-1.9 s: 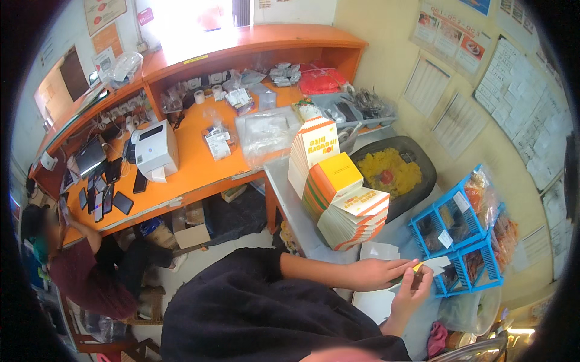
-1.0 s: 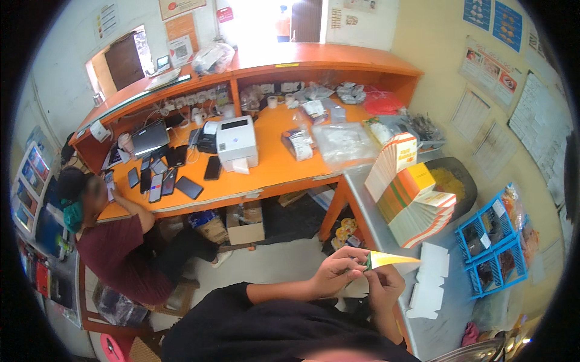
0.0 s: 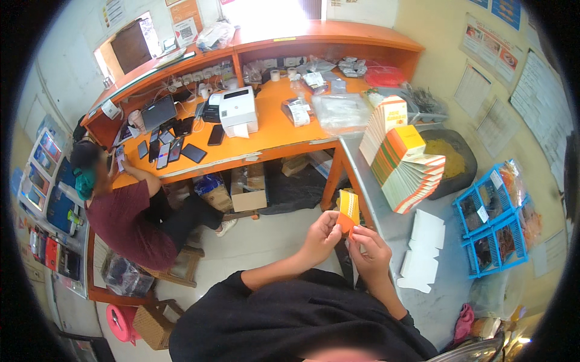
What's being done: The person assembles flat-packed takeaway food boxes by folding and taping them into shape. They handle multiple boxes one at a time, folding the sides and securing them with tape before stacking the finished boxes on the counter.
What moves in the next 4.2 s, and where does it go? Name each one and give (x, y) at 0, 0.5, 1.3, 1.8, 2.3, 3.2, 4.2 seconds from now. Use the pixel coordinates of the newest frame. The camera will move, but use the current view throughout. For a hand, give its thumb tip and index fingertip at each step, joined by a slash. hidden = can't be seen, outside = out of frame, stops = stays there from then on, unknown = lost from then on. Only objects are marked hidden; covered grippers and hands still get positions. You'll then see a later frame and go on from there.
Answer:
yellow, orange and white takeaway box: (348, 214) (385, 216) (419, 203) (445, 222) (431, 259) (398, 233) (372, 243)
left hand: (340, 225)/(342, 217) (387, 235)/(386, 233) (391, 220)/(399, 209) (409, 245)/(409, 233) (408, 242)/(408, 240) (402, 243)/(398, 238) (400, 240)/(399, 233)
right hand: (351, 241)/(355, 237) (396, 239)/(400, 233) (413, 247)/(408, 232) (423, 238)/(422, 228) (412, 244)/(407, 242) (419, 234)/(420, 228) (407, 239)/(408, 236)

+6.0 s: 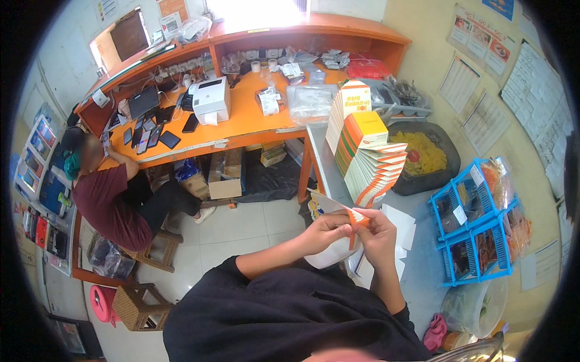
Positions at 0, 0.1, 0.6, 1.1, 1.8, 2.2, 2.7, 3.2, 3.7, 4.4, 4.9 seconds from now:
yellow, orange and white takeaway box: (340, 226) (346, 228) (356, 204) (357, 218) (341, 227) (382, 191) (379, 159) (370, 107) (370, 124) stops
yellow, orange and white takeaway box: (396, 244) (396, 244) (396, 244) (396, 244) (396, 244) (396, 244) (396, 244) (396, 244) (396, 244) (396, 244) (400, 205)
left hand: (353, 228)/(358, 220) (345, 212)/(345, 199) (349, 227)/(341, 221) (345, 215)/(339, 218) (334, 199)/(335, 192) (327, 212)/(343, 155) (343, 207)/(367, 159) (364, 136)/(370, 114) (361, 158)/(366, 135) (357, 139)/(363, 125) (386, 223)/(390, 209)
right hand: (352, 223)/(357, 210) (368, 215)/(371, 208) (363, 209)/(360, 209) (348, 222)/(349, 220) (375, 210)/(377, 201) (434, 206)/(422, 196) (410, 167)/(405, 150) (405, 126)/(415, 113) (377, 117)/(374, 111) (409, 195)/(409, 199) (390, 232)/(390, 235)

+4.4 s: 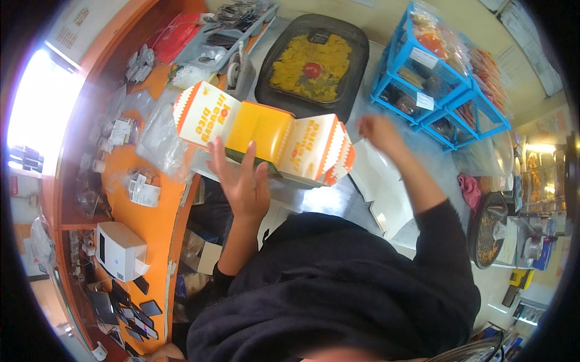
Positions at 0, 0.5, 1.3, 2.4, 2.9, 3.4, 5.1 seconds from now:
yellow, orange and white takeaway box: (381, 186) (362, 170) (415, 192) (427, 199) (429, 189) (420, 216) (395, 167)
left hand: (267, 164)/(254, 143) (381, 203)/(364, 174) (408, 218)/(416, 200) (428, 232)/(425, 235) (428, 237)/(427, 238) (418, 237)/(411, 212) (392, 220)/(394, 203)
right hand: (358, 126)/(359, 128) (382, 189)/(383, 188) (423, 233)/(427, 214) (431, 236)/(434, 227) (434, 234)/(435, 225) (457, 217)/(468, 205) (410, 249)/(418, 236)

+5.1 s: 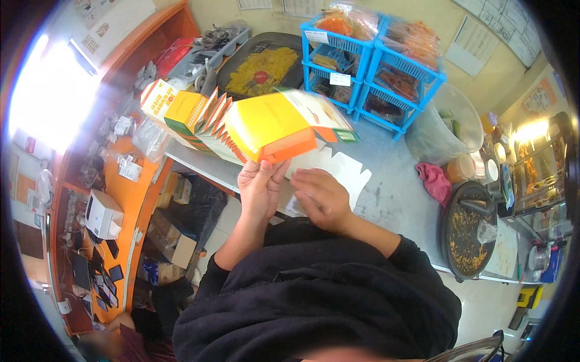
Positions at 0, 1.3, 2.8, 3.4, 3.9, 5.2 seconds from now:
yellow, orange and white takeaway box: (285, 125) (334, 177) (314, 154) (290, 146) (288, 153) (292, 169)
left hand: (263, 161)/(269, 148) (286, 161)/(283, 159) (282, 162)/(283, 157) (308, 152)/(307, 144) (298, 174)/(295, 164) (269, 152)/(279, 153)
right hand: (294, 201)/(291, 179) (298, 172)/(293, 168) (328, 155)/(326, 149) (323, 171)/(325, 160) (323, 158)/(328, 151) (307, 172)/(299, 159)

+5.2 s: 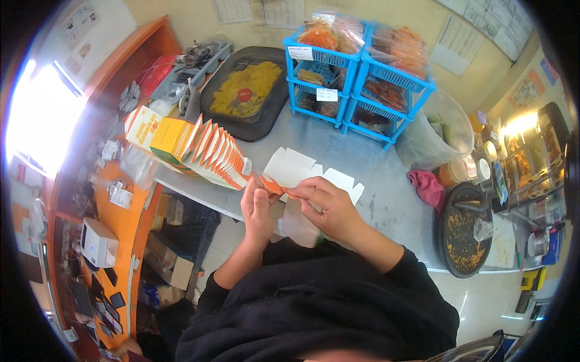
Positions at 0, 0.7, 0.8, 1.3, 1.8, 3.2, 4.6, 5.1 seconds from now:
yellow, orange and white takeaway box: (285, 201) (286, 204) (285, 206) (285, 200) (310, 208) (295, 210) (234, 155) (151, 135)
left hand: (261, 186)/(272, 185) (286, 200)/(288, 194) (290, 200)/(291, 192) (306, 210)/(308, 190) (287, 198)/(284, 197) (272, 213)/(260, 192) (187, 223)/(203, 167) (171, 151)/(148, 134)
right hand: (301, 203)/(293, 191) (303, 202)/(305, 199) (302, 205)/(304, 201) (300, 193)/(298, 178) (308, 182)/(312, 174) (279, 227)/(274, 220) (246, 157)/(235, 135) (202, 174)/(176, 173)

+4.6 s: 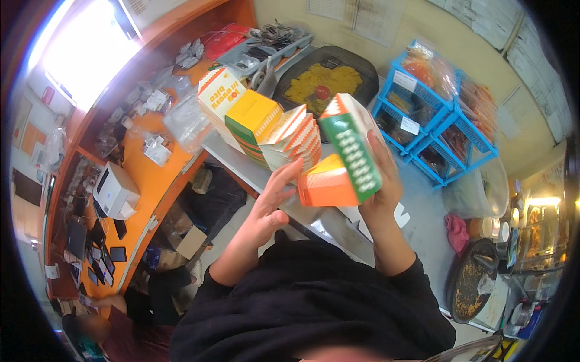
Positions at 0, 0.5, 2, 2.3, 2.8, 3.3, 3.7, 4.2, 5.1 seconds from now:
yellow, orange and white takeaway box: (343, 163) (238, 105) (262, 118) stops
yellow, orange and white takeaway box: (376, 215) (376, 215) (349, 191) (378, 190) (384, 197) (396, 199) (375, 211) (371, 183) (370, 179)
left hand: (283, 221)/(296, 161) (253, 129)/(234, 102) (351, 195)/(348, 161) (361, 203)/(370, 176) (376, 211)/(369, 213) (386, 223)/(389, 204) (352, 203)/(357, 179) (374, 204)/(376, 196) (390, 217)/(395, 200)
right hand: (353, 169)/(354, 146) (306, 172)/(282, 163) (361, 197)/(356, 194) (386, 201)/(385, 190) (385, 219)/(387, 214) (387, 233)/(386, 218) (424, 211)/(427, 207) (388, 231)/(394, 228) (389, 238)/(393, 228)

